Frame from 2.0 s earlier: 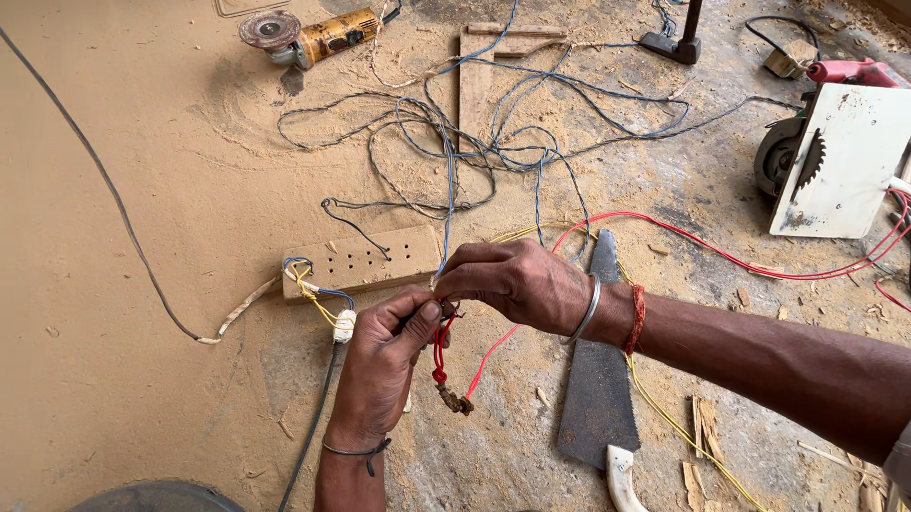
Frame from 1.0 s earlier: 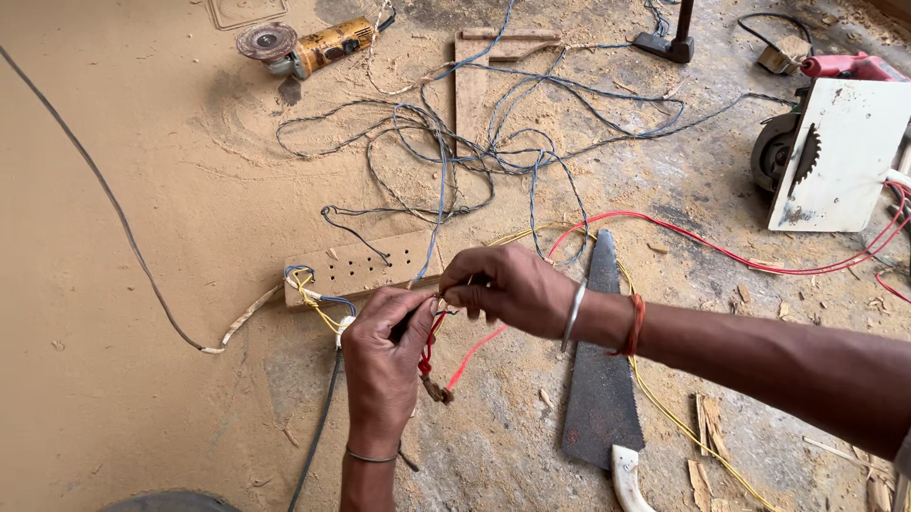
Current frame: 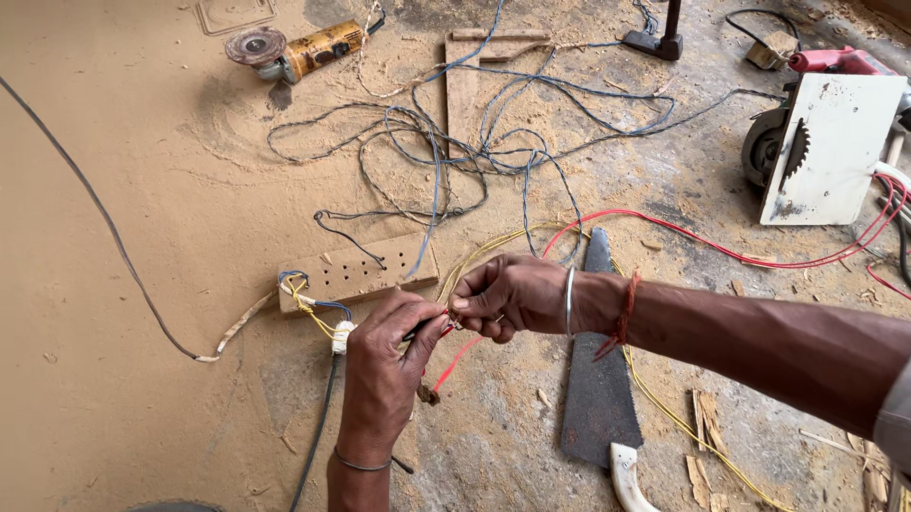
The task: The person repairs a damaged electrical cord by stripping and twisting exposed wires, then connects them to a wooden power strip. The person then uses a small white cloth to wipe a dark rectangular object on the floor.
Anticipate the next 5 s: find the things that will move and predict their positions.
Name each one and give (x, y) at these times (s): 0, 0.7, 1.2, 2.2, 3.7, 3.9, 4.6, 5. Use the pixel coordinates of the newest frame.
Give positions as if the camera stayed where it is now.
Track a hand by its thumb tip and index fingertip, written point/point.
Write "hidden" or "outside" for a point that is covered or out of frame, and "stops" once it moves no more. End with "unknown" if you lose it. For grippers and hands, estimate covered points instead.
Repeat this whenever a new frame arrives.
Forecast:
red electrical cord with spliced wire ends: (428, 391) (414, 387) (414, 393) (437, 358) (417, 296) (417, 297) (443, 316) (448, 322)
left hand: (444, 318)/(442, 303) (445, 325)/(453, 323) (432, 309)/(436, 303) (399, 306)/(407, 302) (394, 305)/(402, 297) (393, 301)/(403, 294) (410, 296)/(419, 291) (413, 295)/(417, 287)
right hand: (452, 306)/(456, 316) (462, 319)/(452, 310) (444, 286)/(452, 307) (424, 335)/(423, 315) (420, 290)/(417, 289) (423, 287)/(419, 288) (426, 287)/(430, 306) (426, 295)/(423, 297)

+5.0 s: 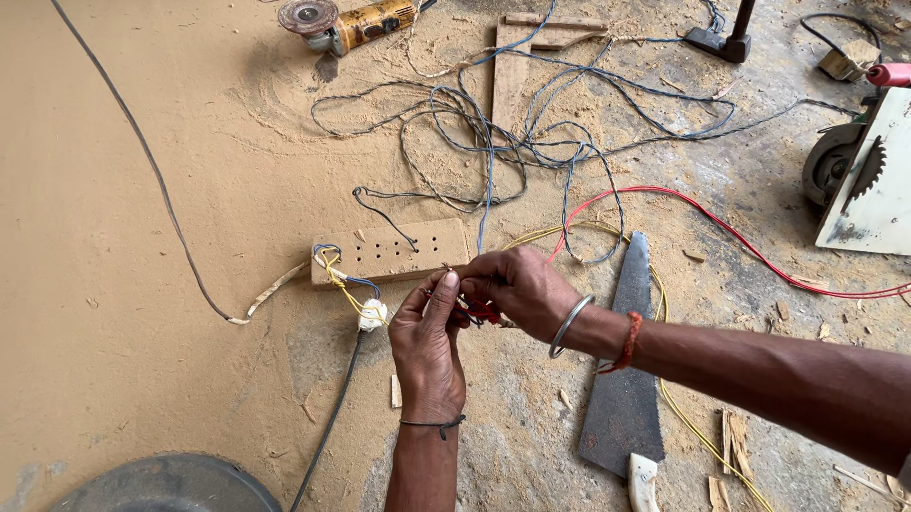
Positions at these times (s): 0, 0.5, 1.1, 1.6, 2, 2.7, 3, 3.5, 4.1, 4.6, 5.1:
red electrical cord with spliced wire ends: (481, 311) (488, 330) (478, 340) (487, 346) (480, 354) (474, 342) (467, 307) (441, 285) (517, 227) (442, 214) (444, 214)
left hand: (449, 281)/(453, 273) (470, 289)/(473, 276) (482, 289)/(478, 281) (480, 296)/(486, 296) (491, 304)/(492, 304) (465, 292)/(470, 288) (445, 288)/(456, 283) (427, 289)/(437, 278) (420, 294)/(429, 285) (442, 305)/(451, 296) (437, 304)/(447, 297)
right hand: (462, 282)/(458, 284) (490, 278)/(460, 268) (489, 271)/(490, 281) (495, 295)/(481, 281) (506, 298)/(492, 290) (485, 287)/(479, 288) (471, 327)/(471, 301) (461, 298)/(448, 287) (409, 241)/(422, 247) (375, 239)/(388, 238) (379, 238)/(395, 241)

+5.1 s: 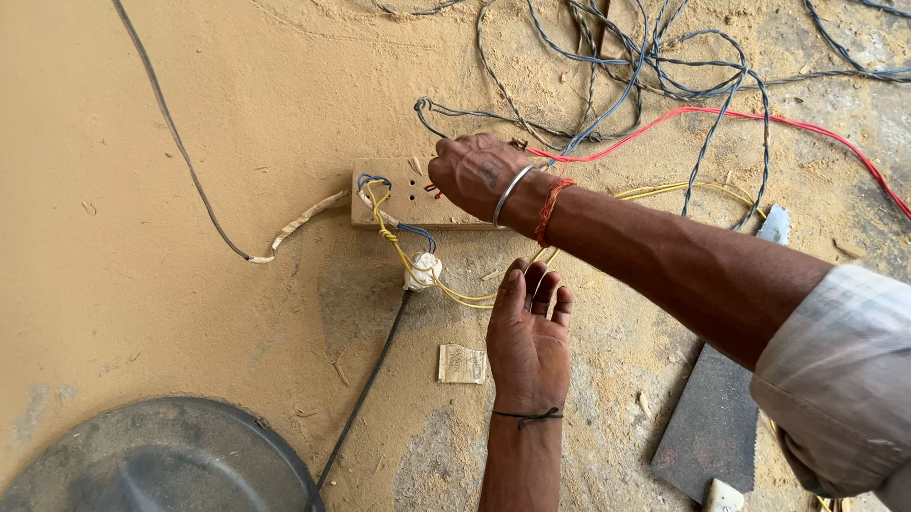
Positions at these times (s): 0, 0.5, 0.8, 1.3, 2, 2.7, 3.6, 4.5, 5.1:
red electrical cord with spliced wire ends: (530, 151) (511, 146) (528, 149) (533, 165) (529, 161) (537, 178) (449, 190) stops
right hand: (441, 172)/(459, 178) (425, 182)/(439, 177) (444, 179)/(458, 181) (447, 184)/(453, 185) (444, 193)/(450, 191) (442, 176)/(446, 183) (443, 162)/(440, 166) (457, 163)/(450, 175) (461, 165)/(458, 180)

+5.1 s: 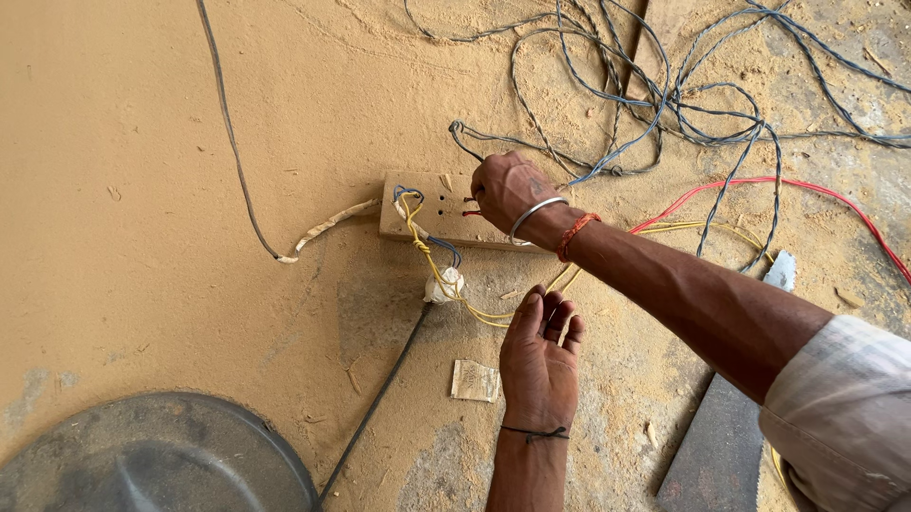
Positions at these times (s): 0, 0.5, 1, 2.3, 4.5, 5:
red electrical cord with spliced wire ends: (473, 212) (550, 184) (546, 166) (522, 151) (516, 156) (574, 221)
left hand: (531, 300)/(541, 291) (528, 302)/(538, 294) (528, 302)/(537, 293) (525, 304)/(538, 297) (518, 269)/(536, 261) (846, 247)/(844, 236)
right hand: (488, 185)/(483, 199) (462, 180)/(474, 193) (453, 185)/(469, 192) (451, 206)/(459, 208) (462, 226)/(447, 210) (805, 317)/(809, 282)

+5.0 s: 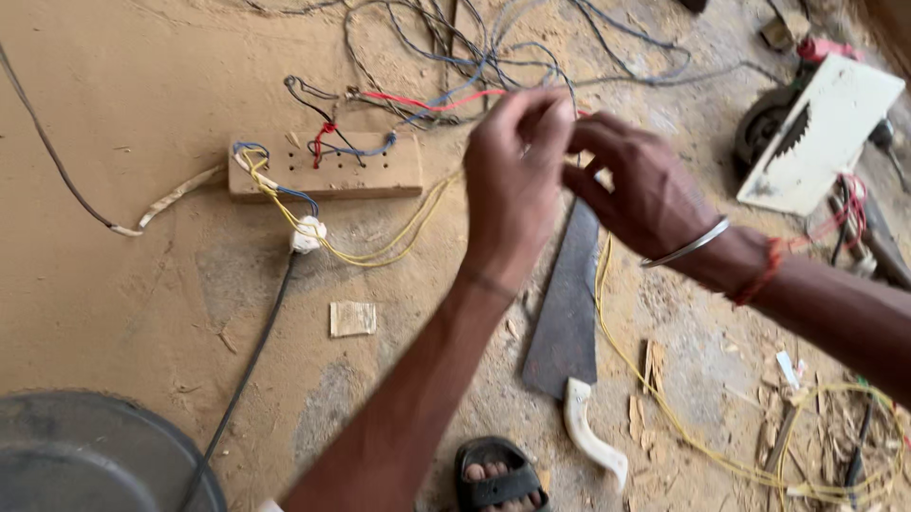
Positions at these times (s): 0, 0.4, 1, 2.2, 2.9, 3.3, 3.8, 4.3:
right hand: (556, 175)/(557, 151) (726, 257)/(743, 205) outside outside outside outside outside outside

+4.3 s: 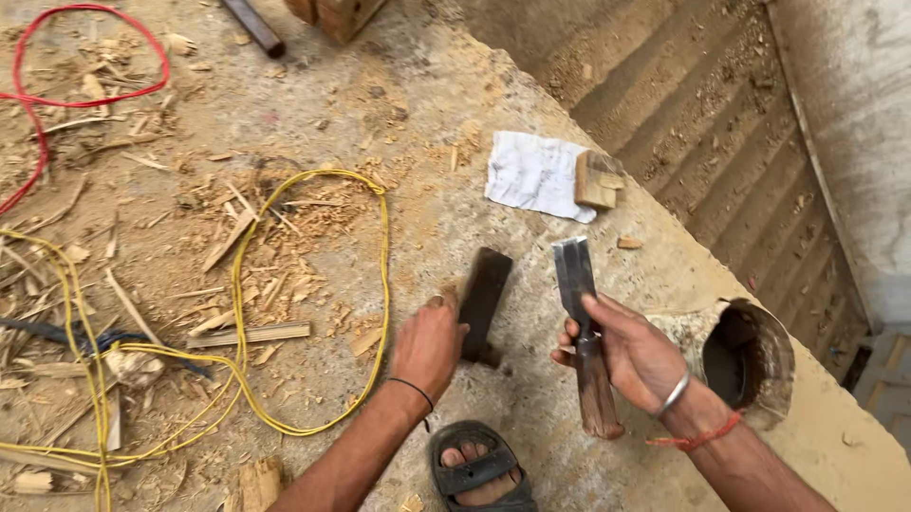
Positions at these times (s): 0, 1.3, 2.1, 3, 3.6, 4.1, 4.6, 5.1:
wooden-handled chisel: (588, 338) (511, 304) (492, 336) (491, 305) (497, 288) (492, 324) (496, 327) (490, 313)
left hand: (461, 330)/(448, 310) (499, 368)/(483, 299) (492, 393)/(476, 301) (489, 380)/(468, 302) (491, 366)/(474, 290) (487, 387)/(466, 310) (485, 390)/(467, 314) (481, 376)/(472, 304)
right hand: (599, 293)/(576, 311) (522, 326)/(509, 292) (496, 355)/(485, 315) (507, 338)/(494, 298) (502, 317)/(497, 287) (501, 340)/(494, 310) (500, 344)/(495, 311) (499, 339)/(503, 297)

